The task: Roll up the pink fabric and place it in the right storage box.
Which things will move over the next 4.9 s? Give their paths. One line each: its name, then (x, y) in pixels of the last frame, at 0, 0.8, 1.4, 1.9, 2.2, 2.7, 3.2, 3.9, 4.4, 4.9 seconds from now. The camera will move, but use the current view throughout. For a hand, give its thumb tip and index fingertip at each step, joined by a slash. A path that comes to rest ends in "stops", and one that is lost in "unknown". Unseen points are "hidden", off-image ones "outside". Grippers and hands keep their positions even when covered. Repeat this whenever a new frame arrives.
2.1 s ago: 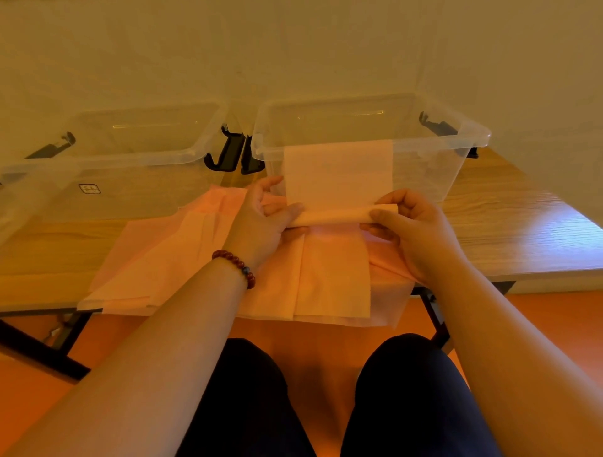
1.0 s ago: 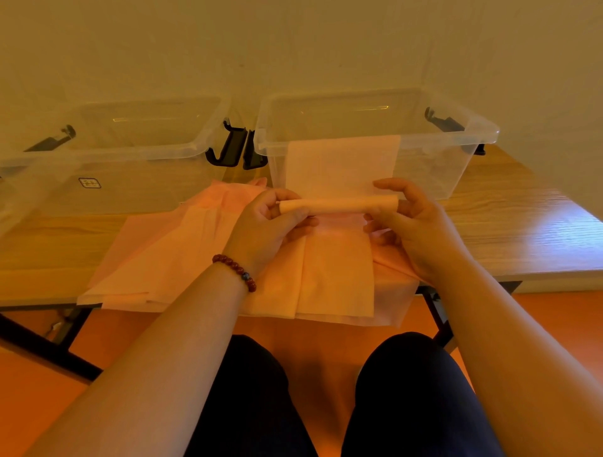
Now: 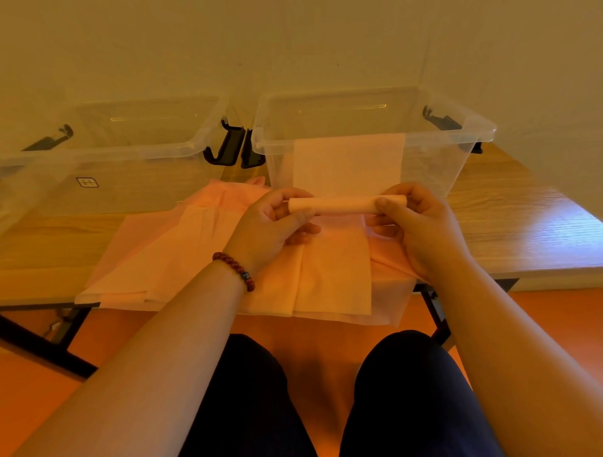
right hand: (378, 198)/(380, 191) (378, 199)/(379, 197) (380, 198)/(381, 195) (382, 198)/(385, 195) (378, 200)/(385, 182) (385, 194)/(382, 193) (378, 202)/(381, 192) (373, 204)/(375, 191) (390, 192)/(383, 191) (392, 190)/(389, 189)

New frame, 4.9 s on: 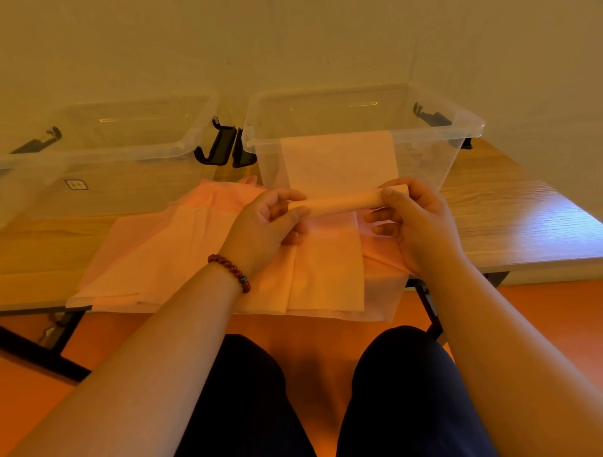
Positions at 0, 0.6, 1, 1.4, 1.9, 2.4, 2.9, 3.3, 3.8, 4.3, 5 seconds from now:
left hand: (303, 204)/(305, 195) (304, 207)/(306, 195) (294, 199)/(302, 196) (297, 204)/(303, 200) (300, 205)/(302, 197) (294, 199)/(298, 192) (300, 208)/(299, 186) (299, 205)/(299, 184) (292, 200)/(296, 182) (294, 202)/(298, 185) (305, 209)/(309, 192)
right hand: (382, 186)/(379, 186) (382, 189)/(387, 190) (378, 193)/(377, 191) (379, 186)/(380, 187) (380, 191)/(378, 183) (375, 199)/(379, 180) (379, 187)/(376, 192) (374, 195)/(371, 182) (371, 196)/(374, 184) (371, 197)/(374, 181) (381, 187)/(381, 183)

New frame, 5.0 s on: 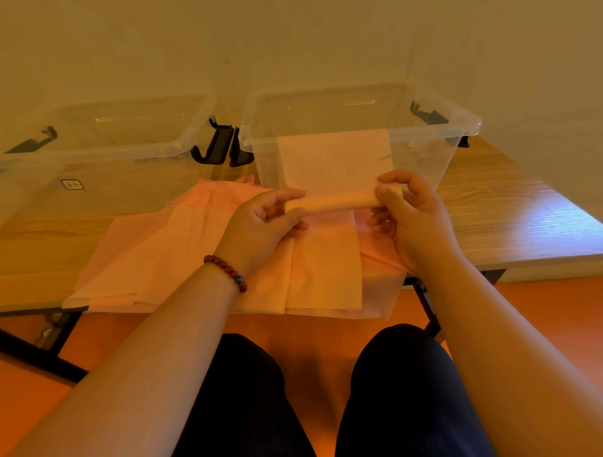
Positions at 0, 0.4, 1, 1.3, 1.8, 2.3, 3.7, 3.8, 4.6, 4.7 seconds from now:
left hand: (302, 208)/(306, 191) (295, 200)/(303, 192) (294, 200)/(302, 196) (290, 196)/(299, 191) (299, 205)/(301, 191) (298, 202)/(302, 193) (298, 204)/(300, 195) (300, 208)/(301, 194) (298, 203)/(301, 198) (298, 203)/(301, 198)
right hand: (378, 185)/(378, 182) (372, 193)/(373, 188) (374, 184)/(377, 184) (371, 197)/(366, 189) (373, 188)/(374, 188) (373, 193)/(366, 193) (362, 198)/(361, 192) (366, 193)/(364, 195) (356, 203)/(360, 184) (352, 212)/(358, 181)

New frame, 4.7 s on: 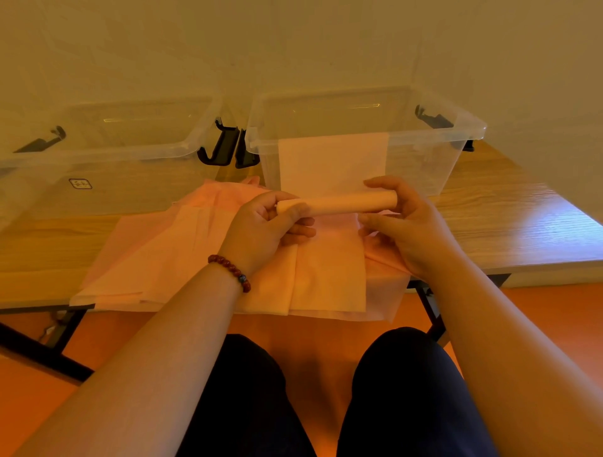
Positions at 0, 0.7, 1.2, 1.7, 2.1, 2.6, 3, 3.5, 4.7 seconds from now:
left hand: (303, 204)/(306, 200) (306, 204)/(306, 195) (304, 203)/(305, 198) (309, 209)/(310, 191) (305, 204)/(313, 200) (306, 209)/(304, 196) (306, 211)/(301, 184) (302, 200)/(308, 188) (305, 200)/(311, 197)
right hand: (357, 214)/(364, 184) (361, 210)/(366, 192) (359, 212)/(366, 185) (364, 203)/(364, 193) (355, 211)/(365, 182) (365, 196)/(375, 186) (373, 193)/(372, 194) (367, 200)/(370, 190) (358, 208)/(365, 197)

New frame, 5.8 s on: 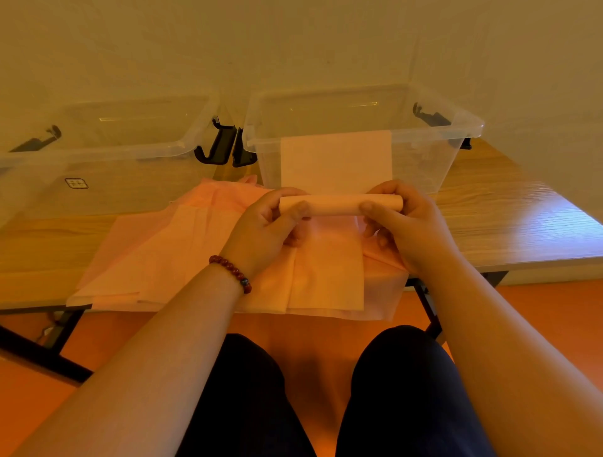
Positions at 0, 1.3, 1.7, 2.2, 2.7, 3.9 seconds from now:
pink fabric strip: (340, 201) (331, 199) (330, 198) (331, 199) (320, 198) (320, 153)
left hand: (304, 201)/(310, 195) (306, 207)/(302, 196) (304, 210)/(299, 192) (303, 207)/(295, 192) (292, 201)/(287, 191) (280, 149)/(270, 133)
right hand: (361, 200)/(366, 197) (362, 196)/(364, 195) (359, 198)/(364, 198) (357, 200)/(364, 195) (348, 204)/(357, 197) (355, 151)/(358, 134)

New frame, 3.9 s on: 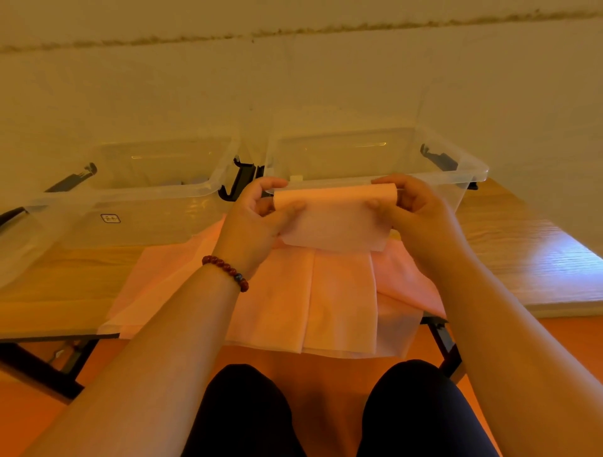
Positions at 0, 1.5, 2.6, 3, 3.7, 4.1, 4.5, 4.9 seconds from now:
pink fabric strip: (335, 200) (324, 198) (323, 188) (323, 178) (323, 141) (319, 130) (317, 143) (319, 159)
left hand: (299, 196)/(291, 182) (296, 193)/(289, 184) (305, 187)/(294, 172) (299, 177)/(291, 154) (279, 152)/(272, 139) (276, 133)/(275, 129) stops
right hand: (368, 198)/(371, 183) (347, 199)/(353, 178) (342, 190)/(347, 166) (344, 180)/(349, 158) (341, 134)/(344, 121) (335, 127)/(334, 114) (336, 146)/(333, 134) (336, 159)/(331, 150)

